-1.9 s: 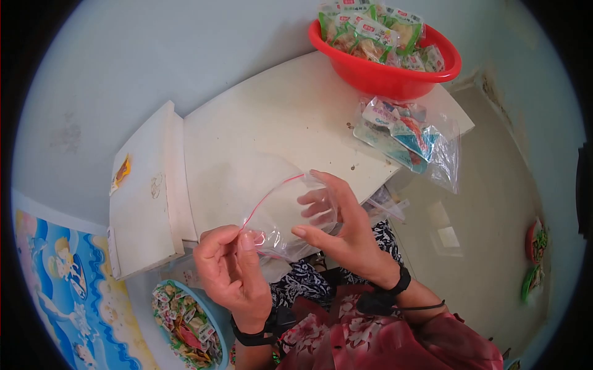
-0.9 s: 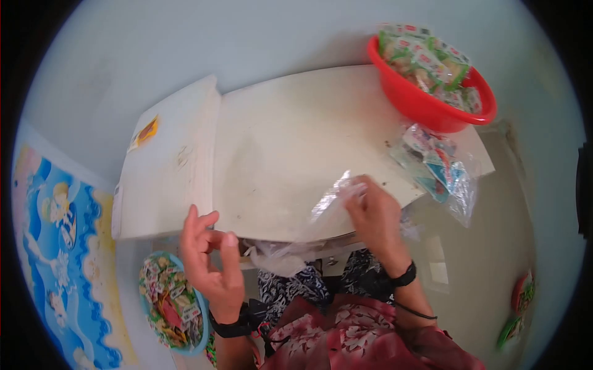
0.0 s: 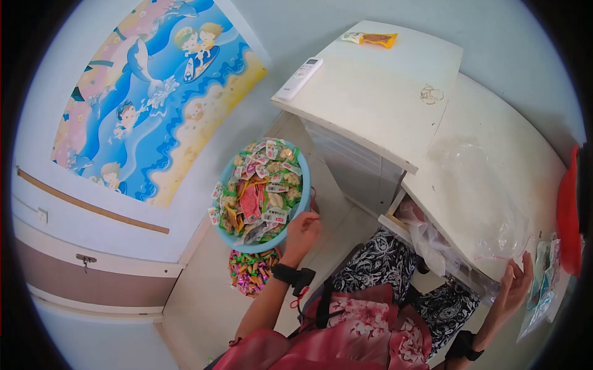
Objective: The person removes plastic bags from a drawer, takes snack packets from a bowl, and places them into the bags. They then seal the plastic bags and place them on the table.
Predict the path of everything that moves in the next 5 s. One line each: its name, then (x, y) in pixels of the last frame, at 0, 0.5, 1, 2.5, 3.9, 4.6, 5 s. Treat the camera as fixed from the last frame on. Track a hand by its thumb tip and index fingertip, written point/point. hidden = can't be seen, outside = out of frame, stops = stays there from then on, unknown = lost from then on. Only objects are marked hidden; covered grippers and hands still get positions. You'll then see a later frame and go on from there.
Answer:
green snack packet: hidden hidden hidden (254, 145) (407, 103) stops
left hand: (317, 224)/(317, 216) (268, 210)/(253, 208) (263, 189)/(253, 187) (233, 141)/(232, 137) (239, 181)/(239, 178) (275, 175)/(267, 175) (274, 173)/(263, 169)
right hand: (512, 269)/(527, 254) (524, 274)/(530, 260) stops

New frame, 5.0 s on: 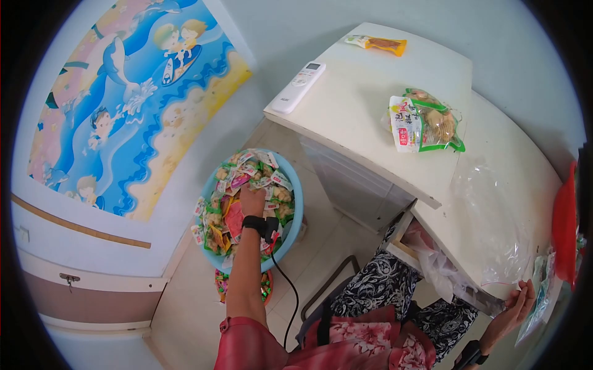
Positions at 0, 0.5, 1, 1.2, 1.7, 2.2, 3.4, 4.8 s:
clear zip bag with red seal: (491, 222) (491, 222) (491, 222) (491, 222) (491, 222) (491, 222) (491, 222) (479, 272)
green snack packet: hidden hidden (253, 202) (257, 186) (539, 252) hidden (530, 317) (513, 285)
green snack packet: hidden hidden hidden hidden (508, 176) (552, 235) (537, 247) (537, 246)
left hand: (262, 188)/(250, 184) (263, 185)/(259, 182) (238, 187)/(237, 188) (232, 175)/(232, 174) (549, 215)/(552, 212) unknown
right hand: (527, 290)/(529, 279) (525, 289)/(528, 280) (525, 291)/(527, 280) (525, 291)/(527, 281) (532, 319)/(535, 312) unknown

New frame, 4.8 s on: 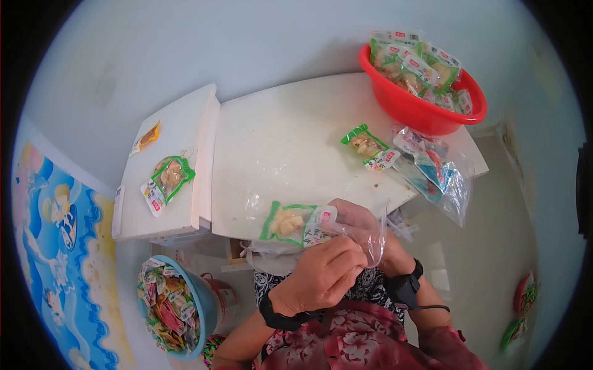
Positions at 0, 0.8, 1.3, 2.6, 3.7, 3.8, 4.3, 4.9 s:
clear zip bag with red seal: (317, 227) (302, 202) (315, 209) (303, 206) (296, 202) (296, 202) (293, 205) (292, 205)
green snack packet: (298, 224) (261, 218) (269, 224) (263, 218) stops
green snack packet: (370, 148) (370, 148) (370, 148) (370, 148) (397, 171) (403, 179) (358, 209) (278, 190)
left hand: (358, 270)/(364, 262) (357, 253)/(342, 207) (264, 187)/(252, 159) (252, 178)/(251, 164) (344, 233)/(336, 211) (338, 229)/(334, 213) (330, 226)/(330, 220) (343, 245)/(349, 227)
right hand: (326, 220)/(327, 223) (298, 231)/(295, 215) (293, 215)/(282, 199) (385, 188)/(385, 186) (419, 180)/(421, 167) (428, 189)/(428, 176) (388, 209)/(383, 198) (299, 190)/(299, 181)

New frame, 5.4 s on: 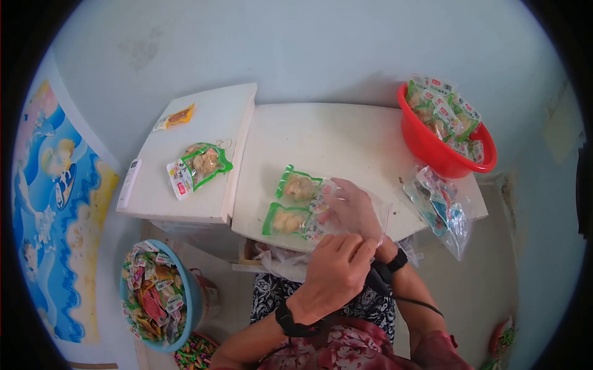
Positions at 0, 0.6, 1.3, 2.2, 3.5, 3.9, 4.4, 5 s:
clear zip bag with red seal: (329, 211) (333, 217) (339, 215) (339, 215) (339, 215) (339, 215) (342, 215) (335, 208)
green snack packet: (199, 169) (199, 169) (196, 172) (393, 237) (373, 284) (392, 280) (396, 249) (330, 207)
left hand: (364, 257)/(374, 243) (270, 215)/(264, 199) (195, 177)/(178, 154) (398, 260)/(384, 230) (366, 266)/(362, 267) (367, 269)/(361, 253) (375, 255)/(383, 244) (368, 250)/(383, 237)
right hand: (329, 195)/(329, 184) (400, 240)/(396, 233) (419, 236)/(413, 232) (415, 250)/(409, 236) (399, 279)/(393, 270) (417, 278)/(408, 273) (414, 246)/(405, 244) (347, 205)/(336, 198)

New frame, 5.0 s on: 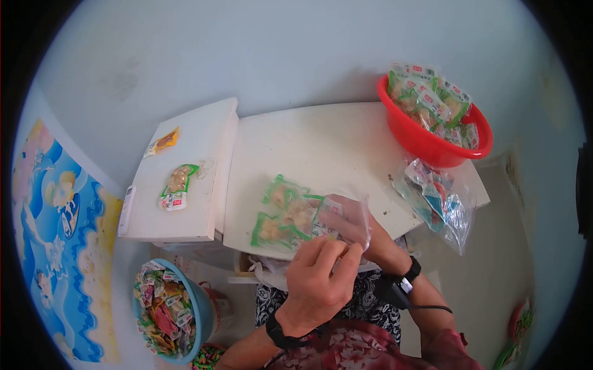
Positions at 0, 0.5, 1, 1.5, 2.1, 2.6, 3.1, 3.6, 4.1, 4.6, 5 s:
clear zip bag with red seal: (313, 217) (311, 214) (316, 212) (319, 214) (319, 213) (328, 219) stops
green snack packet: (313, 215) (304, 195) (305, 197) (305, 191) stops
green snack packet: (178, 186) (178, 186) (178, 186) (178, 186) (178, 186) (178, 186) (161, 179) (358, 259) (414, 264) (386, 283) (379, 286)
left hand: (346, 259)/(359, 246) (343, 260)/(350, 249) (348, 257)/(353, 247) (352, 260)/(358, 249) (346, 264)/(347, 253) (183, 195)/(164, 178) (155, 196)/(157, 199) (320, 289)/(332, 276) (394, 306)/(390, 280) (384, 289)/(376, 275) (372, 296)/(362, 272)
right hand: (325, 214)/(315, 206) (308, 207)/(315, 184) (335, 212)/(343, 201) (316, 252)/(300, 237) (329, 244)/(315, 215) (388, 252)/(383, 246) (406, 251)/(399, 246) (361, 329)/(377, 253) (424, 281)/(422, 256) (405, 289)/(398, 274) (401, 287)/(398, 279)

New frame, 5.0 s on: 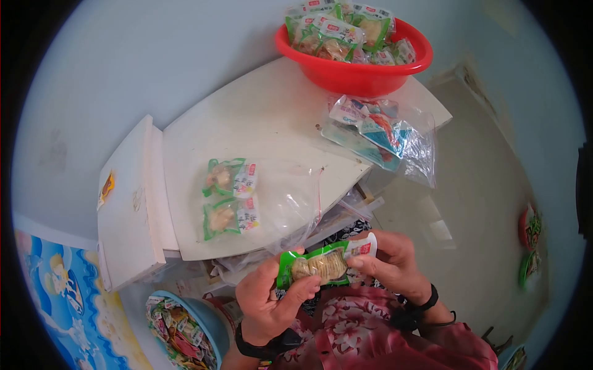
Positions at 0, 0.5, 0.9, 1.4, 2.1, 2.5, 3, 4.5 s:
clear zip bag with red seal: (261, 203) (261, 203) (254, 200) (242, 206) (253, 207) (268, 209) (270, 168) (220, 164)
green snack packet: (324, 264) (355, 229) (281, 219) (213, 222) (218, 226) (219, 225) (255, 206) hidden
left hand: (317, 279)/(297, 254) (301, 252)/(282, 238) (290, 255)/(289, 247) (285, 262)/(278, 250) (286, 269)/(276, 259) (212, 233)/(196, 217) (239, 243)/(231, 231) (180, 200)/(178, 179)
right hand: (351, 259)/(345, 249) (378, 225)/(369, 223) (306, 213)/(301, 221) (234, 223)/(242, 220) (263, 225)/(257, 213) (302, 259)/(293, 231) (326, 141)/(334, 128) (258, 144)/(260, 141)

